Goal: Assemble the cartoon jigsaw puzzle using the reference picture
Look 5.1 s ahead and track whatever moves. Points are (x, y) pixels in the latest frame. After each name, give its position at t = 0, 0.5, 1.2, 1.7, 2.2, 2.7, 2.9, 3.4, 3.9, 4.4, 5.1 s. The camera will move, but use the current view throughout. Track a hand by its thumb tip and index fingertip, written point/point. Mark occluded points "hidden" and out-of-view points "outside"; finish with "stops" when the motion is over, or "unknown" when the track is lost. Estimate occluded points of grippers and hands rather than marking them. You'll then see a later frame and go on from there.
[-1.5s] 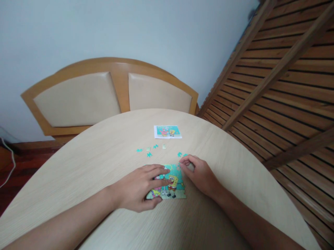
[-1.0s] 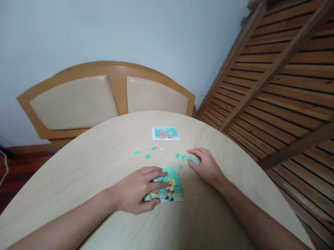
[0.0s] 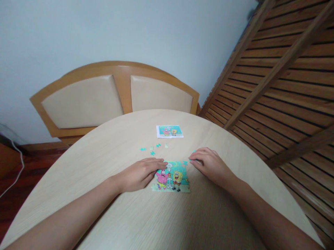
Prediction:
partly assembled cartoon jigsaw puzzle: (170, 177) (172, 177) (177, 174) (173, 174) (173, 174) (173, 174) (173, 174) (173, 174) (173, 174) (172, 173) (170, 177)
teal puzzle piece: (192, 161) (193, 162) (182, 166) (157, 179) (161, 176) (161, 174) (160, 170) (162, 173) (157, 179) (156, 179) (153, 173)
left hand: (154, 172)/(167, 169) (153, 176)/(162, 170) (165, 174)/(169, 169) (155, 181)/(155, 182) (158, 177)/(158, 178) (160, 171)/(159, 175) (159, 170)/(162, 171) (160, 175)/(162, 172) (159, 174)/(162, 177) (156, 175)/(160, 176) (167, 175)/(167, 174)
right hand: (191, 161)/(189, 161) (193, 163)/(193, 161) (184, 166)/(181, 165) (170, 186)/(164, 177) (169, 186)/(163, 179) (169, 186)/(163, 178) (169, 187)/(164, 178) (169, 187)/(163, 177) (169, 186)/(163, 178) (172, 187)/(164, 177) (178, 172)/(174, 167)

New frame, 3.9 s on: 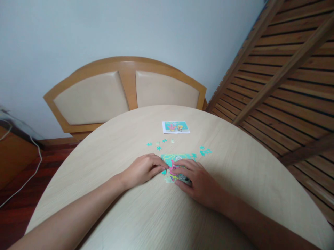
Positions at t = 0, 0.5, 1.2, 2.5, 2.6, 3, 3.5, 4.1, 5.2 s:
teal puzzle piece: (164, 173) (163, 174) (160, 168) (194, 171) (193, 171) (193, 170) (203, 153) (207, 150) hidden
left hand: (166, 169)/(169, 171) (163, 170)/(167, 171) (174, 169)/(174, 169) (175, 186)/(188, 182) (175, 186)/(188, 182) (175, 187)/(187, 182) (175, 186)/(188, 182) (176, 185)/(186, 177) (157, 150)/(161, 146)
right hand: (176, 181)/(170, 172) (179, 181)/(171, 172) (185, 167)/(181, 163) (194, 172)/(192, 173) (193, 170)/(192, 173) (193, 169)/(193, 171) (205, 155)/(202, 154) (210, 152)/(207, 149) (203, 152)/(201, 146)

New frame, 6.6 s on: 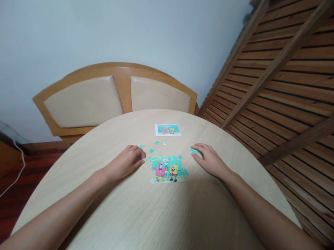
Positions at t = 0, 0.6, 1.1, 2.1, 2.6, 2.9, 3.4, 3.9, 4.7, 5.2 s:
pale green puzzle piece: (144, 160) (146, 161) (153, 163) (151, 178) (149, 178) (148, 176) (150, 178) (176, 171) (187, 175) (187, 176)
left hand: (144, 161)/(143, 160) (145, 161)/(145, 162) (152, 161)/(157, 162) (148, 178)/(147, 183) (148, 174)/(147, 176) (148, 181)/(149, 176) (151, 180)/(149, 182) (169, 177)/(171, 174) (173, 204)/(180, 188) (172, 204)/(180, 187)
right hand: (193, 154)/(191, 148) (193, 154)/(190, 151) (191, 154)/(188, 150) (172, 182)/(168, 176) (172, 181)/(168, 176) (173, 181)/(169, 176) (172, 180)/(168, 174) (176, 170)/(177, 173) (187, 177)/(187, 178) (186, 173)/(187, 175)

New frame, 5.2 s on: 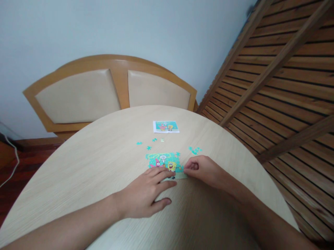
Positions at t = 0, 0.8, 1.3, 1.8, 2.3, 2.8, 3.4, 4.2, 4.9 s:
teal puzzle piece: (178, 154) (181, 154) (182, 153) (185, 153) (182, 154) (182, 154) (182, 154) (185, 151) hidden
left hand: (170, 202)/(178, 185) (171, 198)/(179, 183) (167, 192)/(175, 174) (165, 191)/(175, 174) (165, 191)/(175, 174) (165, 191)/(175, 174) (165, 190)/(176, 174) (154, 160)/(156, 154) (151, 142)/(149, 140)
right hand: (184, 171)/(185, 173) (177, 167)/(176, 150) (184, 155)/(180, 153) (188, 152)/(184, 151) (184, 155)/(182, 153) (184, 153)/(184, 153) stops

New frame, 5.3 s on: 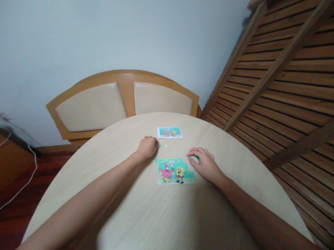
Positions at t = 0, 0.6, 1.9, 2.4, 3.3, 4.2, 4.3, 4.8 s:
teal patterned puzzle piece: (159, 146) (158, 166) (155, 179) (157, 183) (157, 183) (161, 179) stops
left hand: (157, 145)/(157, 146) (158, 164)/(159, 169) (159, 174)/(161, 180) (161, 179)/(162, 180) (161, 177)/(161, 179) (165, 173)/(164, 172) (164, 173)/(164, 172) (159, 180)/(164, 178)
right hand: (190, 158)/(187, 157) (176, 175)/(173, 171) (174, 186)/(167, 176) stops

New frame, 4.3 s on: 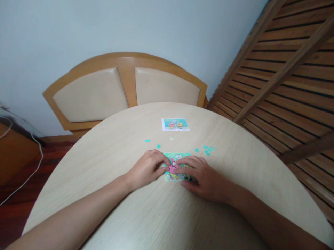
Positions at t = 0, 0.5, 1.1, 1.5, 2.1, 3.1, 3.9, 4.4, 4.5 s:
turquoise puzzle piece: (147, 140) (147, 140) (152, 156) (156, 167) (158, 170) (162, 167) (160, 164) (161, 159) (162, 160)
left hand: (171, 169)/(170, 167) (165, 176)/(170, 174) (149, 146)/(151, 144) (154, 165)/(160, 167) (159, 175)/(163, 170) (165, 170)/(166, 167) (162, 165)/(165, 162) (161, 160)/(164, 159) (162, 160)/(164, 160)

